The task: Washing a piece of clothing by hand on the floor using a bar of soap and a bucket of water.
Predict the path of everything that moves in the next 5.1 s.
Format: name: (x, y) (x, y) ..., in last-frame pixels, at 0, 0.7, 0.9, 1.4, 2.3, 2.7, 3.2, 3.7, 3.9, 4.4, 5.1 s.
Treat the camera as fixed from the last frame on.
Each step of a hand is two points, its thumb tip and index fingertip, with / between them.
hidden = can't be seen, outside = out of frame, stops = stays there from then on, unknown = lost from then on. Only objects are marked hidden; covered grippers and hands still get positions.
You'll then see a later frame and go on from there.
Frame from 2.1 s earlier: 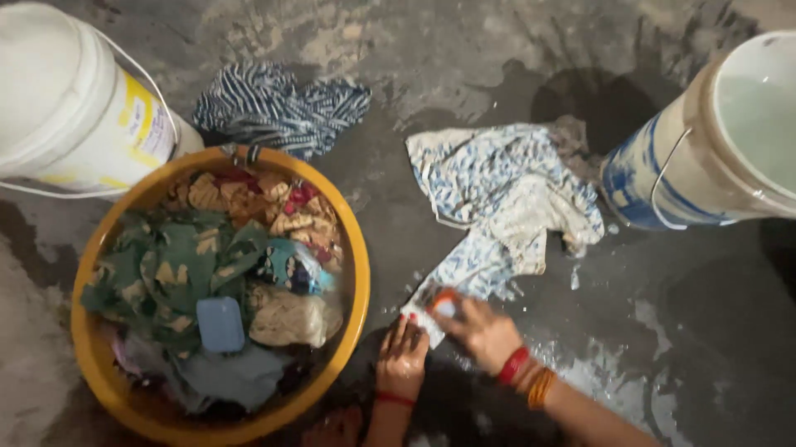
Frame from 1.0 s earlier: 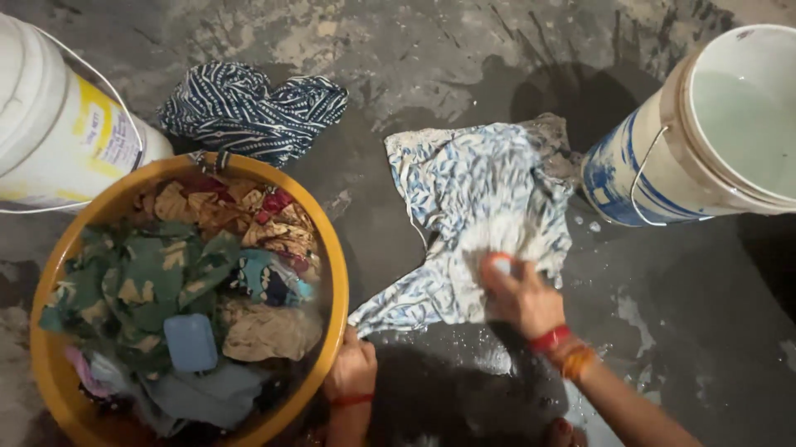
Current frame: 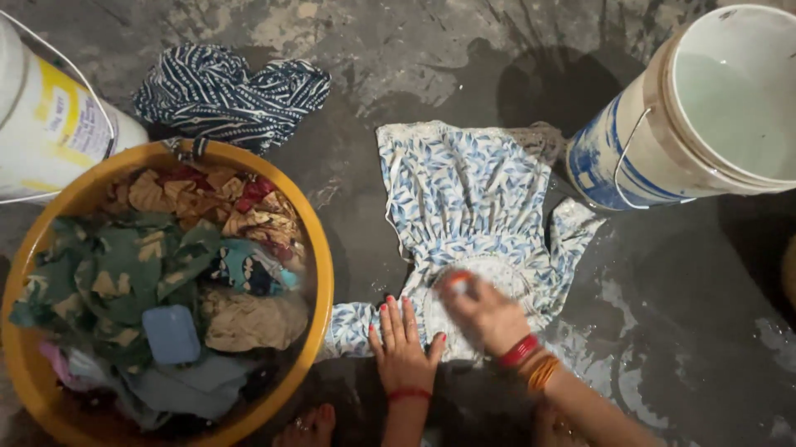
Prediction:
white top with blue leaf print: (470, 236) (470, 239) (468, 229) (469, 235) (469, 236) (461, 237) (466, 239) (464, 238) (461, 237) (451, 243) (458, 250)
orange and white scrub brush: (458, 287) (521, 252) (426, 278) (414, 291) (431, 288) (474, 253) (473, 266) (441, 275) (506, 245) (484, 250) (524, 233)
left hand: (443, 338)/(402, 302) (444, 343)/(405, 305) (445, 338)/(416, 301) (436, 346)/(419, 319) (431, 349)/(416, 320) (442, 301)/(433, 274) (450, 308)/(433, 272) (442, 324)/(426, 280) (446, 317)/(428, 280) (439, 320)/(421, 283) (440, 329)/(422, 290)
right hand: (463, 311)/(452, 295) (503, 273)/(497, 252) (445, 295)/(425, 279) (430, 300)/(403, 294) (434, 290)/(411, 271) (480, 264)/(462, 243) (490, 277)/(479, 254) (464, 289)/(456, 267) (509, 268)/(496, 240) (493, 273)/(477, 248) (520, 254)/(513, 228)

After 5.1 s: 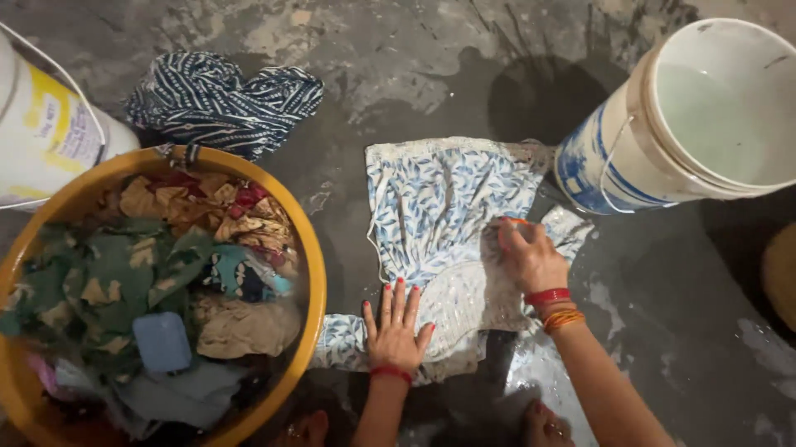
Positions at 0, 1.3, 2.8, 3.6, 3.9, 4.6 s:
white top with blue leaf print: (450, 248) (467, 279) (464, 293) (459, 298) (454, 288) (453, 297)
orange and white scrub brush: (515, 232) (403, 293) (464, 228) (521, 227) (497, 279) (508, 243)
left hand: (431, 326)/(413, 288) (448, 374)/(435, 331) (445, 371)/(433, 325) (500, 369)/(506, 330) (496, 383)/(495, 335) (489, 396)/(487, 348)
right hand: (511, 253)/(504, 227) (418, 288)/(389, 297) (471, 244)/(455, 225) (523, 243)/(520, 219) (512, 293)/(489, 282) (516, 259)/(500, 241)

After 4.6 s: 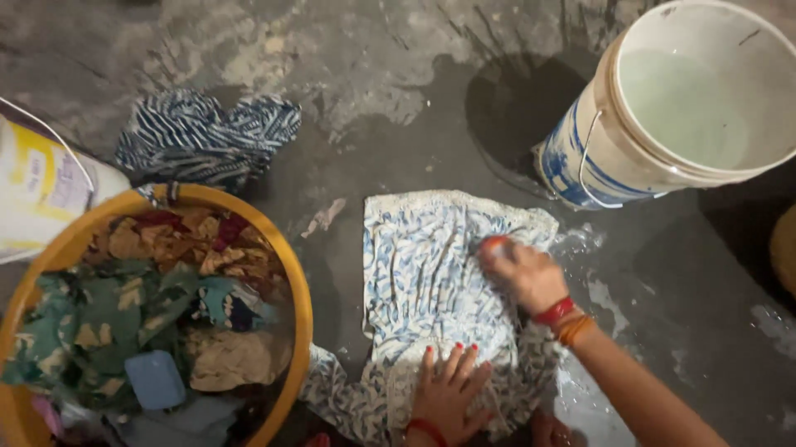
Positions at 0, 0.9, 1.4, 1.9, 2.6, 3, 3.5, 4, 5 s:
white top with blue leaf print: (448, 310) (449, 310) (454, 314) (453, 322) (456, 317) (456, 329) (451, 322) (448, 323) (443, 332)
orange and white scrub brush: (496, 252) (465, 253) (451, 211) (424, 213) (379, 294) (384, 235) (389, 234) (403, 270) (386, 228)
left hand: (492, 411)/(485, 361) (475, 386)/(469, 351) (429, 367)/(421, 329) (427, 382)/(419, 345) (433, 395)/(424, 363) (438, 396)/(430, 364) (435, 396)/(426, 364) (433, 387)/(426, 358) (390, 290)/(356, 254)
right hand: (506, 268)/(487, 250) (469, 267)/(460, 243) (451, 229)/(439, 212) (433, 234)/(405, 214) (393, 298)/(369, 291) (392, 256)/(369, 245) (396, 252)/(370, 241) (421, 279)/(397, 278) (401, 255)/(383, 231)

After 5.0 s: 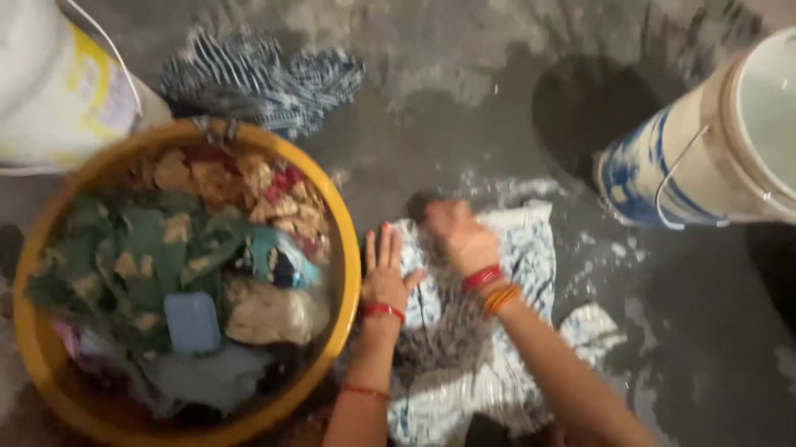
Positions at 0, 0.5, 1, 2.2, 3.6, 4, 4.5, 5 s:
white top with blue leaf print: (473, 329) (480, 335) (485, 331) (480, 321) (480, 338) (493, 316) (473, 336) (470, 335)
orange and white scrub brush: (442, 216) (434, 233) (437, 234) (485, 195) stops
blue soap bar: (192, 323) (192, 323) (192, 323) (192, 323) (420, 246) (342, 199) (280, 240) (280, 240)
left hand: (424, 279)/(398, 236) (420, 286)/(396, 239) (410, 267)/(410, 236) (426, 289)/(387, 244) stops
right hand: (450, 246)/(436, 218) (443, 245)/(428, 223) (447, 244)/(434, 226) (313, 286)/(300, 272) (430, 251)/(424, 231) (344, 208)/(344, 180) (479, 248)/(469, 227) (486, 227)/(526, 200)

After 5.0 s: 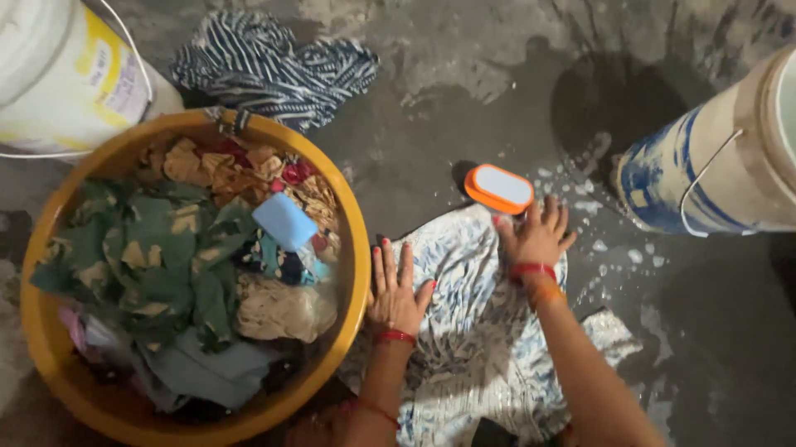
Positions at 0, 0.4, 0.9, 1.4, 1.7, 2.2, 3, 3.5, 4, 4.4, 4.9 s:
white top with blue leaf print: (475, 329) (473, 345) (468, 348) (469, 352) (477, 358) (477, 349) (476, 366) (485, 384) stops
left hand: (432, 283)/(404, 244) (443, 328)/(406, 295) (445, 341)/(404, 308) (444, 350)/(408, 314) (446, 345)/(408, 309) (447, 340)/(404, 304) (438, 309)/(425, 294) (449, 298)/(462, 307) (436, 290)/(455, 300) (437, 301)/(461, 301) (452, 321)/(474, 312)
right hand: (492, 221)/(532, 194) (478, 238)/(494, 240) (442, 245)/(446, 243) (433, 264)/(434, 260) (433, 266)/(436, 261) (442, 262)/(442, 257) (465, 285)/(470, 273) (429, 359)/(433, 347) (446, 330)/(453, 334) (443, 342)/(451, 343) (462, 311)/(469, 325)

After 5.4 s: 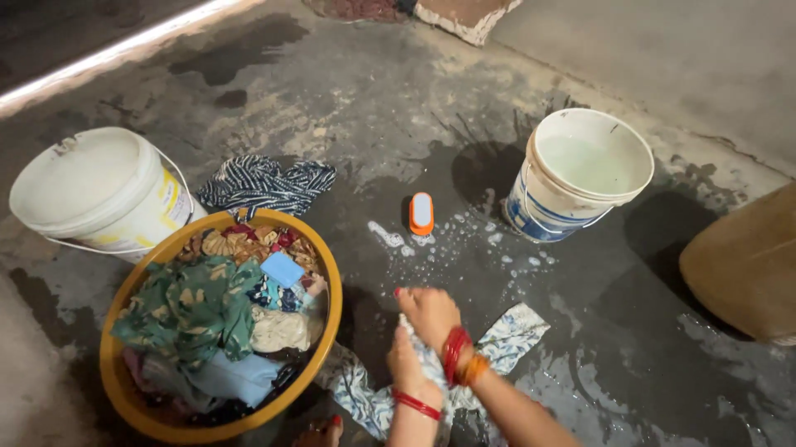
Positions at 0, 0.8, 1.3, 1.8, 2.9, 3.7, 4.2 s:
white top with blue leaf print: (429, 366) (435, 371) (418, 342) (432, 346) (393, 343) (389, 330) (390, 324)
left hand: (393, 322)/(411, 315) (401, 318)/(422, 312) (377, 294)/(404, 290) (386, 321)/(394, 334) (374, 320)/(392, 304) (370, 322)/(388, 311) (381, 312)/(395, 308)
right hand: (397, 299)/(408, 315) (390, 295)/(406, 311) (433, 264)/(414, 269) (433, 308)/(419, 300) (366, 340)/(395, 351) (363, 320)/(388, 326) (377, 314)/(401, 318)

